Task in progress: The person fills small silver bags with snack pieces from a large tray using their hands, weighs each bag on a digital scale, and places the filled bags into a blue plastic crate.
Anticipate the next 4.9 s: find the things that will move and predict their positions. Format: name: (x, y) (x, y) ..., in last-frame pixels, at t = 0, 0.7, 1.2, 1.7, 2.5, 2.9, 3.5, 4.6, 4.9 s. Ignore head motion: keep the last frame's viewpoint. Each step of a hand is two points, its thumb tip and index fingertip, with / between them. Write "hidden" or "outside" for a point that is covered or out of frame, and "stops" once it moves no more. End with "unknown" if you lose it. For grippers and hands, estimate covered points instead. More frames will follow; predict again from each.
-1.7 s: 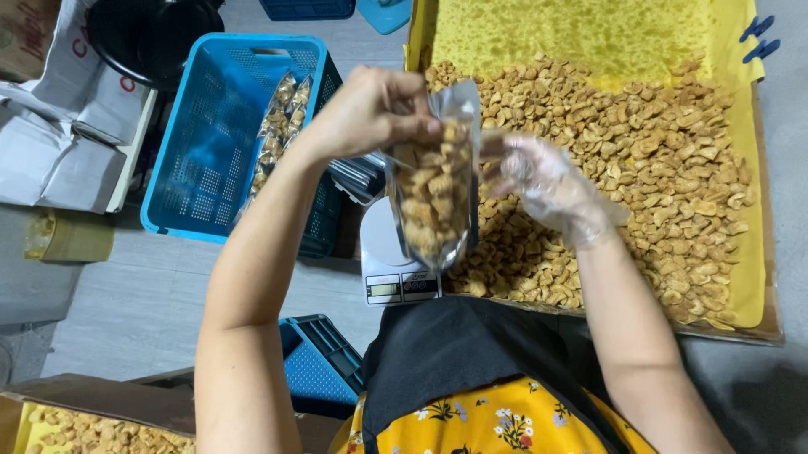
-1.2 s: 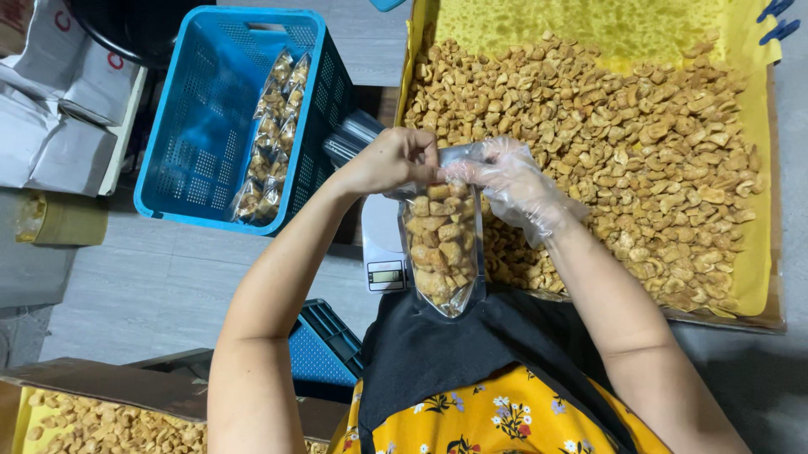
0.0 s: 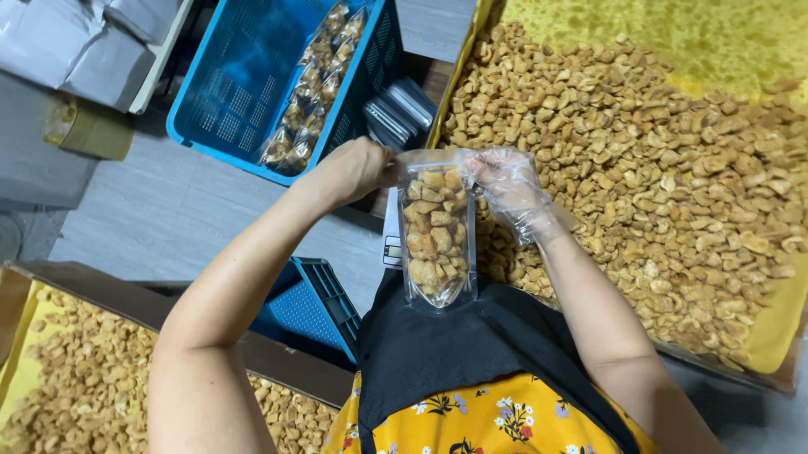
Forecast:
silver snack bag: (437, 230) (187, 87) (240, 121) (247, 130) (260, 141) stops
silver snack bag: hidden hidden hidden hidden hidden (403, 131) (497, 140) (570, 179) (557, 165)
left hand: (397, 174)/(383, 169) (156, 80)/(165, 52) (239, 126)/(240, 117) (241, 147)/(236, 124) (386, 137)/(385, 142) (399, 132)/(402, 134) (519, 197)/(510, 195) (545, 196)/(558, 194) (540, 195)/(574, 165)
right hand: (466, 164)/(464, 168) (218, 48)/(190, 40) (235, 105)/(227, 108) (251, 88)/(227, 87) (442, 138)/(438, 128) (469, 141)/(463, 132) (530, 180)/(518, 186) (561, 202)/(558, 204) (592, 168)/(587, 180)

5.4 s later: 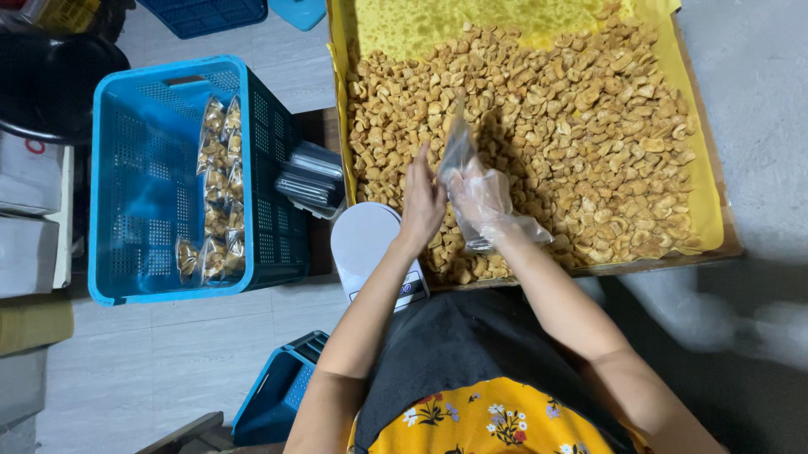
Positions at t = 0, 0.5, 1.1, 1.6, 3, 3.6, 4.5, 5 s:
silver snack bag: (457, 145) (460, 159) (466, 149) (489, 148) (548, 153) (565, 134) (596, 120) (588, 146)
left hand: (436, 184)/(428, 136) (388, 160)/(385, 148) (402, 146)/(399, 137) (427, 147)/(432, 141) (523, 145)/(551, 130) (550, 152)/(563, 112) (590, 144)/(581, 98) (569, 133)/(580, 104)
right hand: (454, 167)/(468, 135) (543, 156)/(518, 162) (519, 164)/(512, 165) (547, 167)/(538, 148) (613, 178)/(653, 172) (611, 174)/(612, 162) (667, 62)/(690, 34) (676, 90)/(670, 96)

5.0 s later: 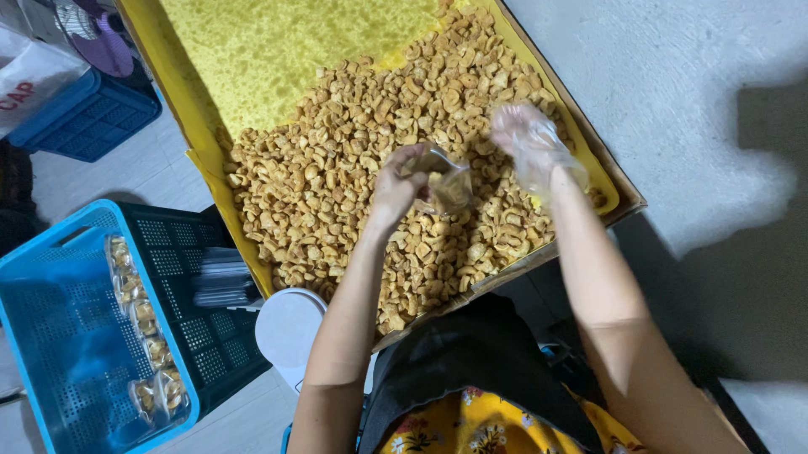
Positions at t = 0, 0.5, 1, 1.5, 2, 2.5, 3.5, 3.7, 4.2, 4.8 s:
silver snack bag: (447, 184) (401, 176) (406, 189) (424, 187) (433, 184) (397, 202) (432, 196) (426, 193) (390, 211) (403, 200)
left hand: (423, 181)/(423, 148) (389, 201)/(387, 156) (388, 201)/(387, 167) (426, 205)/(412, 164) (428, 199)/(417, 152) (396, 210)/(393, 175) (416, 207)/(415, 164) (414, 204)/(412, 162) (372, 226)/(382, 183) (385, 220)/(388, 177)
right hand: (496, 110)/(501, 108) (502, 212)/(531, 217) (484, 222)/(491, 225) (480, 132)/(451, 115) (435, 159)/(396, 116) (534, 152)/(545, 157) (437, 155)/(417, 128) (420, 158)/(404, 129) (541, 200)/(556, 180) (472, 174)/(470, 157)

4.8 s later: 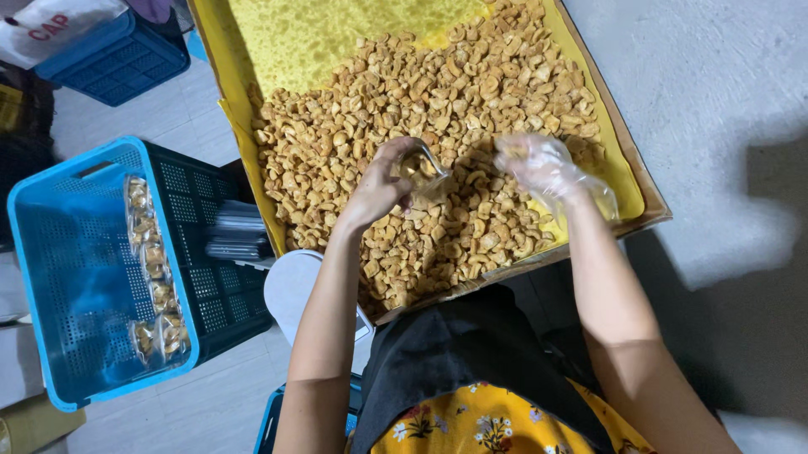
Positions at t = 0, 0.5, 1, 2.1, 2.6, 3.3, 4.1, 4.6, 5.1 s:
silver snack bag: (425, 174) (410, 182) (313, 239) (196, 355) (183, 356) (147, 385) stops
left hand: (404, 191)/(414, 149) (388, 201)/(394, 157) (308, 241)/(305, 200) (204, 341)/(186, 295) (198, 343)/(175, 297) (171, 348)/(139, 316) (191, 328)/(150, 299) (180, 351)/(129, 312) (193, 332)/(145, 302)
right hand: (498, 159)/(498, 142) (488, 107)/(490, 83) (331, 213)/(329, 196) (230, 316)/(238, 290) (250, 224)/(243, 186) (265, 244)/(240, 212) (234, 329)/(195, 330) (227, 273)/(210, 237) (198, 319)/(188, 303)

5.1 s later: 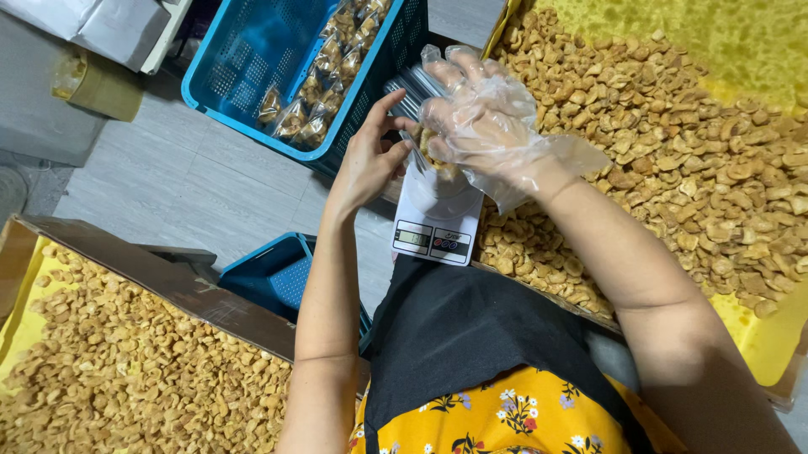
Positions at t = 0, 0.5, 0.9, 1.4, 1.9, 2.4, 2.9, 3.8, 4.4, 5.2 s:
silver snack bag: (434, 166) (434, 166) (434, 166) (434, 166) (473, 157) (500, 194) (494, 230) (446, 225) (251, 24) (298, 75)
left hand: (409, 147)/(402, 90) (410, 143)/(403, 91) (405, 143)/(403, 88) (387, 170)/(381, 89) (454, 173)/(446, 158) (494, 118)/(476, 119) (488, 166)/(485, 156) (402, 169)/(388, 165) (206, 14)/outside (288, 70)/(276, 52)
right hand: (431, 142)/(436, 123) (438, 155)/(438, 131) (462, 128)/(465, 110) (584, 168)/(599, 98) (459, 172)/(462, 117) (526, 129)/(513, 113) (522, 164)/(516, 165) (473, 164)/(468, 159) outside (291, 43)/(278, 32)

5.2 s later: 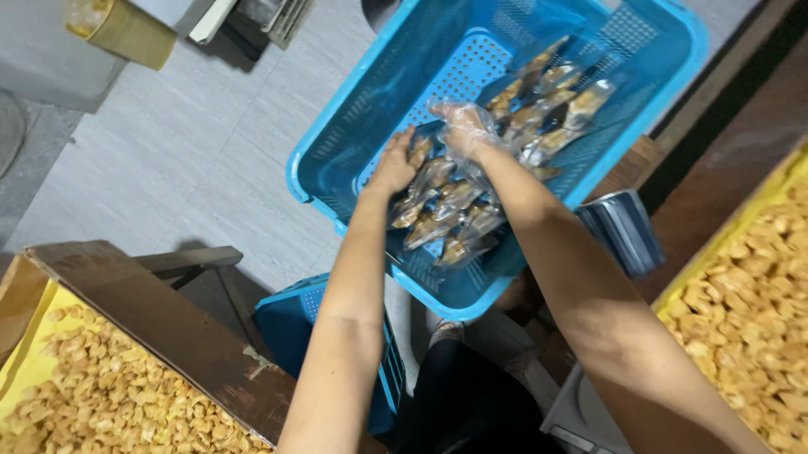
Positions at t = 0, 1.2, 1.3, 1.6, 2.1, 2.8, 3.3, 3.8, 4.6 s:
silver snack bag: (424, 149) (398, 143) stops
silver snack bag: hidden (647, 317) (702, 360) outside outside outside outside outside outside
left hand: (422, 155)/(410, 126) (636, 340)/(635, 318) (707, 404)/(709, 388) outside outside outside outside outside outside
right hand: (440, 130)/(426, 111) outside/(783, 427) outside/(789, 436) outside outside outside outside outside outside

